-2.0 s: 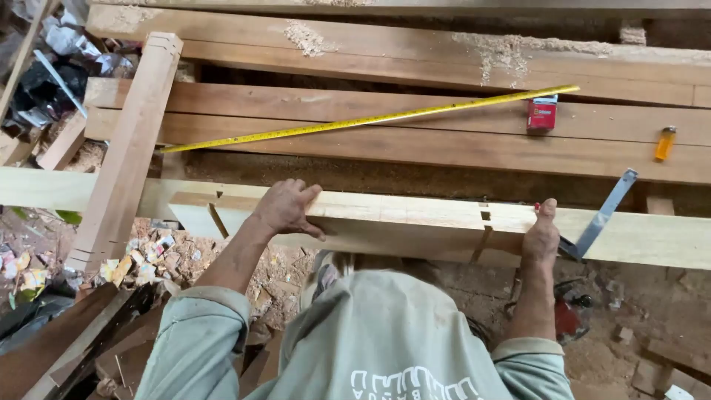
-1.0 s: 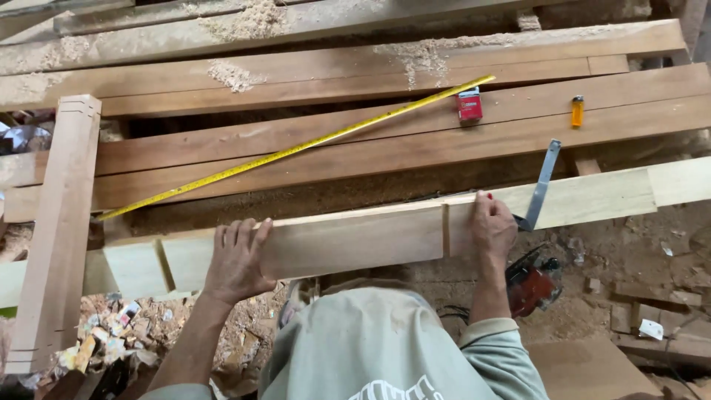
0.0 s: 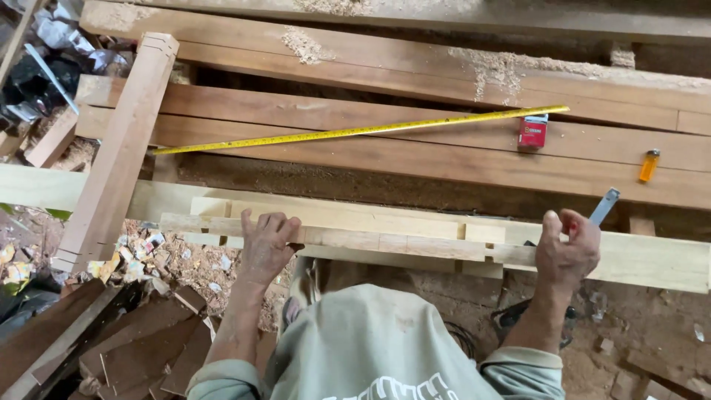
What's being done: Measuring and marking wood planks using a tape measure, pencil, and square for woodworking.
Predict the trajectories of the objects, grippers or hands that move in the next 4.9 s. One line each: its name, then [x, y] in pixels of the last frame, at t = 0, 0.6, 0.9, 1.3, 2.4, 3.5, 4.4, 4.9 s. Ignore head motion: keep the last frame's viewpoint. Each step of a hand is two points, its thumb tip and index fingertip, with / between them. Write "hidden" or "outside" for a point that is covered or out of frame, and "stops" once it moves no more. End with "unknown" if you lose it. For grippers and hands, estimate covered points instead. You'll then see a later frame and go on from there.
pale notched wooden plank: [350, 240] [321, 233] [319, 231] [319, 236] [343, 236] [325, 236] stops
yellow measuring tape strip: [361, 130] [363, 125] [352, 127] [363, 135] [383, 242] [371, 230] [357, 225] [355, 223]
red-capped pen: [567, 230] [399, 117] [395, 116] [450, 128] [454, 244] [438, 243] stops
left hand: [285, 240]/[298, 222] [301, 226]/[300, 220] [294, 229]/[295, 225] [314, 251]/[299, 215] [371, 234]/[367, 230] [374, 230]/[370, 229] stops
right hand: [557, 217]/[559, 218] [394, 129]/[401, 109] [395, 116]/[404, 120] [447, 133]/[456, 134] [446, 243]/[450, 244] [429, 239]/[435, 233] stops

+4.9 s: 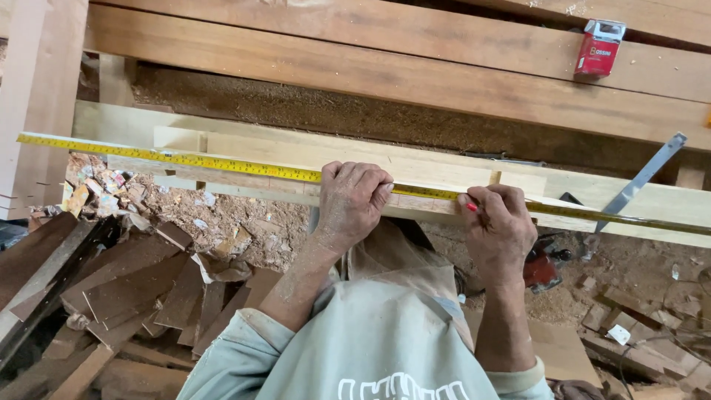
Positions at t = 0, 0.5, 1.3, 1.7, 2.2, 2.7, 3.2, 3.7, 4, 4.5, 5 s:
pale notched wooden plank: [328, 189] [328, 188] [329, 188] [330, 186] [336, 188] [337, 187] [338, 186] [339, 186] [339, 185] [340, 187] [348, 188]
red-capped pen: [473, 208] [473, 208] [473, 208] [519, 236] [448, 230] [448, 228] [447, 227] [446, 228] [448, 228] [493, 239] [499, 214]
left hand: [395, 185]/[388, 185] [395, 183]/[388, 184] [395, 182]/[387, 184] [393, 183]/[387, 183] [394, 182]/[388, 183] [393, 182]/[387, 183] [394, 182]/[388, 182] [391, 179]/[388, 180] [391, 179]/[387, 179] [393, 180]/[389, 179] [409, 189]/[403, 188]
right hand: [461, 196]/[471, 191] [461, 196]/[470, 192] [461, 196]/[470, 191] [547, 227]/[491, 196] [416, 214]/[422, 205] [420, 209]/[423, 204] [420, 206]/[423, 203] [419, 207]/[420, 203] [419, 208]/[421, 203] [461, 210]/[448, 215] [488, 204]/[498, 195]

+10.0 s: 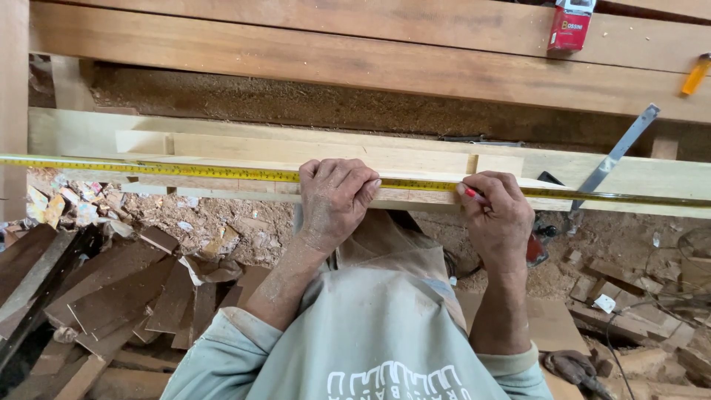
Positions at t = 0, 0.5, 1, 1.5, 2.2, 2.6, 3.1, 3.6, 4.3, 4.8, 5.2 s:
red-capped pen: [474, 194] [516, 227] [457, 225] [466, 225] [466, 224] [470, 222] [517, 217] [521, 214] [456, 232] [441, 224] [458, 229]
right hand: [461, 184]/[467, 179] [537, 214]/[482, 184] [422, 204]/[428, 195] [434, 202]/[439, 198] [433, 202]/[439, 194] [436, 201]/[443, 194] [495, 188]/[506, 179] [509, 187]/[518, 169] [418, 208]/[428, 202] [412, 204]/[417, 199] [423, 206]/[429, 201]

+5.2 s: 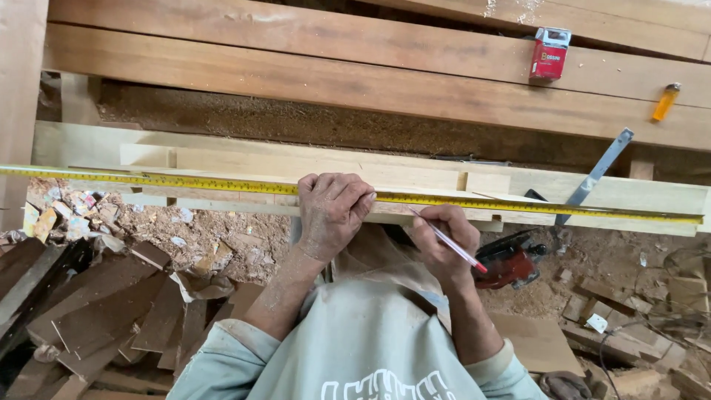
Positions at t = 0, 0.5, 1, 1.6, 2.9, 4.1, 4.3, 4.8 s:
pale notched wooden plank: [320, 197] [320, 196] [320, 196] [316, 197] [315, 195] [315, 192] [320, 193] [341, 199]
yellow measuring tape strip: [344, 193] [346, 194] [346, 195] [343, 194] [342, 192] [348, 191] [359, 179] [378, 89]
red-capped pen: [448, 240] [479, 239] [463, 244] [431, 235] [433, 234] [464, 239] [556, 260] [590, 205]
left hand: [377, 192]/[370, 194] [377, 192]/[371, 192] [377, 192]/[371, 192] [376, 192]/[370, 193] [376, 189]/[370, 190] [372, 183]/[366, 183] [370, 173]/[363, 173] [366, 76]/[364, 81]
right hand: [415, 218]/[421, 214] [450, 214]/[459, 211] [435, 216]/[443, 212] [403, 215]/[408, 214] [407, 215]/[412, 212] [433, 214]/[430, 218] [546, 222]/[514, 234] [564, 196]/[585, 213]

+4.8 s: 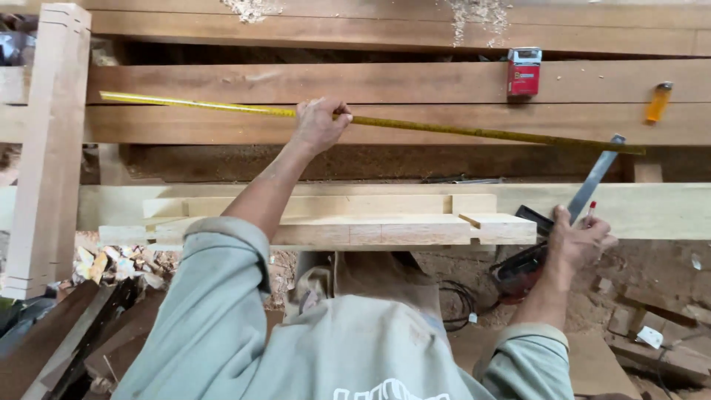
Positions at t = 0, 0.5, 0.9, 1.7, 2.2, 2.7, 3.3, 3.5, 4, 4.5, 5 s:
pale notched wooden plank: [320, 231] [320, 231] [320, 216] [293, 229] [309, 231] [317, 228] [318, 227] [318, 227] [316, 227] [311, 227] [308, 226]
yellow measuring tape strip: [367, 121] [358, 86] stops
red-capped pen: [590, 213] [571, 241] [588, 322] [432, 309] [384, 251] [376, 248] [378, 247] [378, 247] [386, 251] [399, 276] [381, 262]
metal try square with black handle: [582, 198] [580, 204] [633, 277] [419, 243] [348, 198] [351, 195] [353, 188] stops
left hand: [349, 114]/[347, 119] [349, 203]/[340, 175] [326, 233]/[322, 207] [324, 242]/[329, 221] [335, 281]/[348, 226] [339, 261]/[349, 231] [343, 259]/[351, 230] stops
right hand: [561, 206]/[586, 222] [551, 229]/[555, 245] [588, 298]/[592, 306] [406, 302]/[410, 295] [358, 256]/[361, 248] [353, 252]/[357, 245] [355, 252]/[356, 246] [356, 252]/[357, 245] [358, 253]/[361, 248] [390, 256]/[383, 249] [370, 248]/[374, 240]

